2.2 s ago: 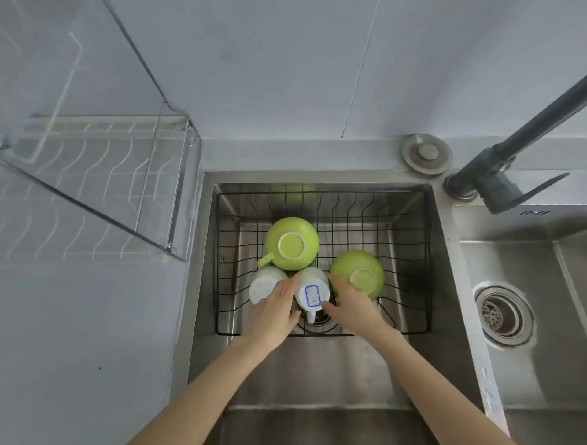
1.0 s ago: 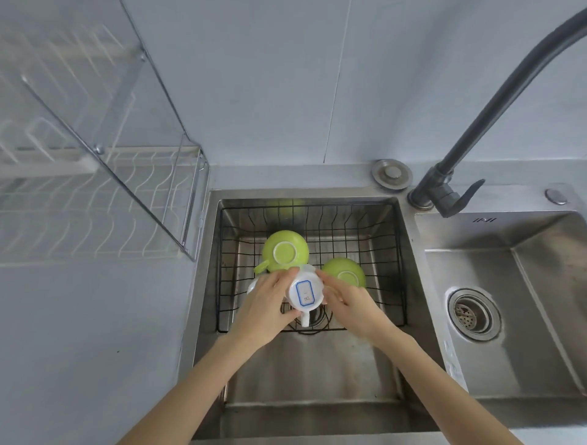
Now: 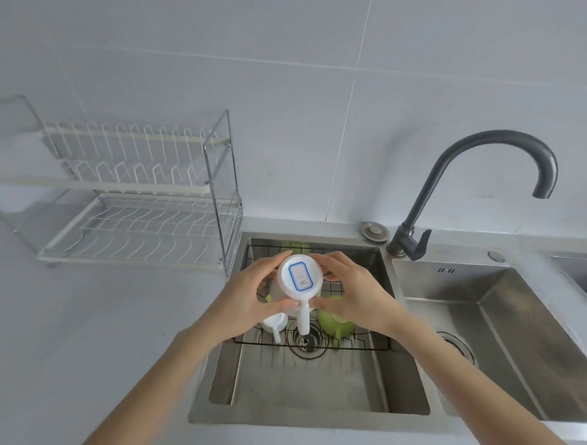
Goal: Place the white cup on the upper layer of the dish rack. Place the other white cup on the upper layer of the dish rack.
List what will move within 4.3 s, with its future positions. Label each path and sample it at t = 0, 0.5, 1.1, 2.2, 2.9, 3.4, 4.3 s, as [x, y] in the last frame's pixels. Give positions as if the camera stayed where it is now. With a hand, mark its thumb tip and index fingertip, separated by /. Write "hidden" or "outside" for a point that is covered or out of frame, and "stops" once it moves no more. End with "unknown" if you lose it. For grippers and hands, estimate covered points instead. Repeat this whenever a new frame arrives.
white mug with blue label: [298, 282] [187, 235] [137, 127] [182, 162] stops
left hand: [302, 308]/[298, 250] [164, 254]/[177, 205] [127, 129]/[136, 92] [174, 161]/[186, 144] [160, 126]/[165, 93] [218, 154]/[223, 105] [275, 272]/[276, 236]
right hand: [305, 301]/[300, 253] [192, 253]/[194, 206] [134, 130]/[134, 83] [177, 159]/[183, 145] [187, 138]/[189, 96] [252, 183]/[259, 130] [307, 277]/[305, 242]

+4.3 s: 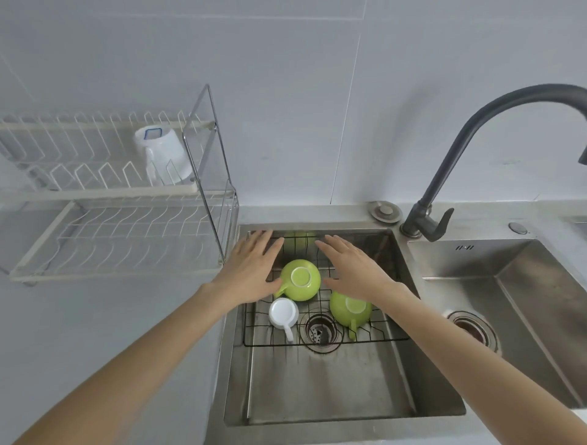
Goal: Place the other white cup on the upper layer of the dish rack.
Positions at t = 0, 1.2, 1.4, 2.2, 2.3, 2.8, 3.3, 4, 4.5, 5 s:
plain white mug: [283, 313] [284, 314] [284, 313] [298, 279] [296, 271] [229, 261] [112, 215] [42, 100] [69, 145] [74, 157]
left hand: [285, 275]/[281, 232] [280, 319]/[277, 293] [280, 318]/[278, 293] [298, 294]/[292, 254] [296, 288]/[291, 248] [204, 277]/[207, 232] [61, 236]/[71, 182] [14, 99]/[13, 65] [48, 143]/[54, 119] [54, 152]/[65, 126]
right hand: [320, 277]/[315, 237] [292, 319]/[288, 296] [292, 319]/[288, 296] [302, 295]/[303, 258] [300, 291]/[301, 253] [227, 278]/[241, 218] [122, 233]/[134, 167] [31, 106]/[31, 47] [60, 144]/[64, 108] [63, 155]/[70, 122]

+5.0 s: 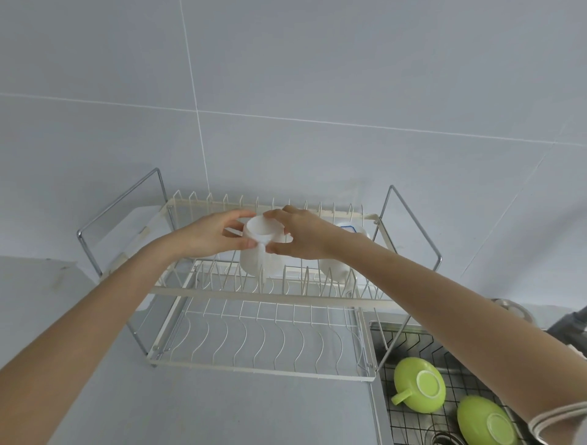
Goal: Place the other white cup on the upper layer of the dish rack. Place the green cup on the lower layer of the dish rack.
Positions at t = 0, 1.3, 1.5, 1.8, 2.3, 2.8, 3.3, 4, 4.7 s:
round green cup: [486, 423] [486, 423] [486, 423] [486, 423] [486, 423] [486, 423] [491, 422] [479, 423] [515, 420]
left hand: [256, 243]/[263, 217] [408, 241]/[402, 187] [469, 262]/[458, 204] [549, 311]/[533, 252] [573, 380]/[543, 323] [536, 404]/[506, 358] [509, 417]/[472, 388] [494, 424]/[462, 405] [527, 430]/[486, 399]
right hand: [265, 247]/[264, 212] [446, 258]/[441, 202] [508, 279]/[502, 221] [571, 327]/[561, 267] outside/[575, 331] [552, 411]/[532, 366] [518, 430]/[503, 399] [500, 415]/[491, 394] [535, 403]/[523, 381]

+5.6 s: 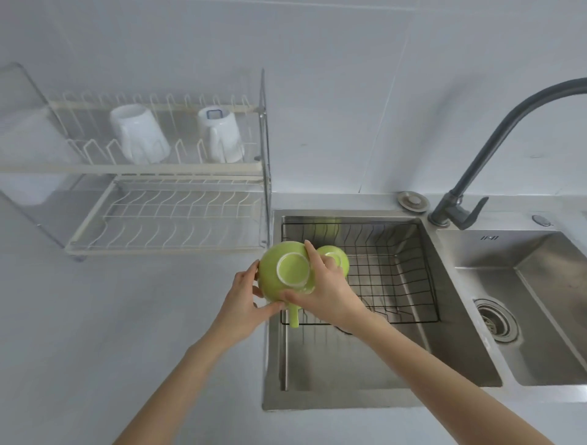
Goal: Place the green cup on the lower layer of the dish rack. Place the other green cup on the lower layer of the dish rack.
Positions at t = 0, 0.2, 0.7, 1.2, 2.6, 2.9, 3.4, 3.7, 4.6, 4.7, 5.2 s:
round green cup: [288, 273] [256, 270] [216, 228] [229, 216] stops
left hand: [283, 301]/[261, 256] [250, 296]/[230, 252] [207, 252]/[196, 210] [218, 230]/[213, 202] [207, 245]/[204, 214] [224, 267]/[223, 235] [289, 277]/[286, 250] [318, 273]/[314, 252] [331, 256]/[318, 244] [330, 256]/[318, 245] [331, 260]/[317, 251]
right hand: [275, 291]/[302, 237] [242, 289]/[269, 234] [201, 241]/[232, 198] [214, 220]/[242, 189] [233, 254]/[244, 218] [261, 277]/[269, 240] [323, 287]/[326, 256] [343, 285]/[345, 258] [338, 265]/[348, 261] [337, 264]/[347, 261] [344, 264]/[349, 259]

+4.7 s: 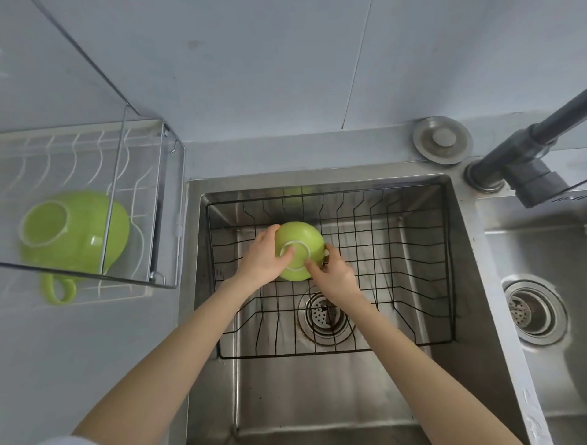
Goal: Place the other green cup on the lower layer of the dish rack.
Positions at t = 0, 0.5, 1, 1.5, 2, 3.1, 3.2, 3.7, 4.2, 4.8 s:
round green cup: [75, 233] [75, 233] [75, 233] [75, 233] [75, 233] [75, 233] [75, 233] [75, 233] [75, 233] [63, 239]
round green cup: [299, 250] [296, 261] [293, 311] [228, 385] [53, 414] outside outside outside outside outside
left hand: [293, 247]/[278, 223] [292, 258]/[274, 237] [273, 317]/[273, 281] [203, 440]/[179, 347] outside/[0, 377] outside outside outside outside outside
right hand: [304, 259]/[323, 243] [312, 264]/[324, 245] [315, 299]/[321, 276] [222, 388]/[257, 328] outside/[81, 354] outside outside outside outside [24, 272]/[42, 201]

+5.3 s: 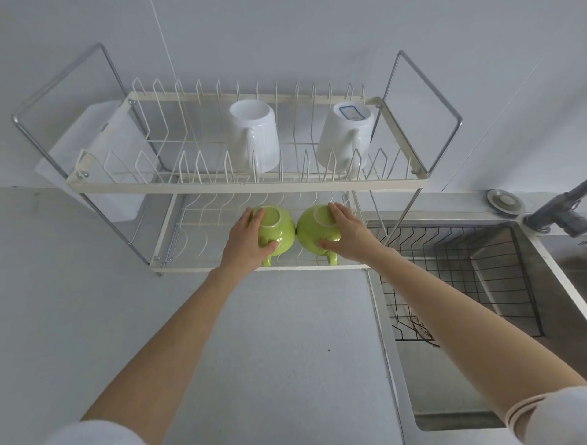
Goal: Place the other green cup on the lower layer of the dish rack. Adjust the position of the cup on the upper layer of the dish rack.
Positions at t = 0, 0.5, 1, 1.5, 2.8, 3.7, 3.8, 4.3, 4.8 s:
plain white mug: [252, 137] [252, 137] [252, 137] [252, 137] [252, 137] [293, 140] stops
left hand: [276, 240]/[260, 206] [277, 241]/[263, 205] [278, 250]/[263, 208] [283, 264]/[272, 220] [263, 118]/[256, 82] [308, 130]/[297, 97] stops
right hand: [316, 243]/[329, 201] [317, 241]/[333, 200] [319, 244]/[335, 203] [325, 273]/[334, 221] [343, 125]/[344, 89] [336, 132]/[342, 98] stops

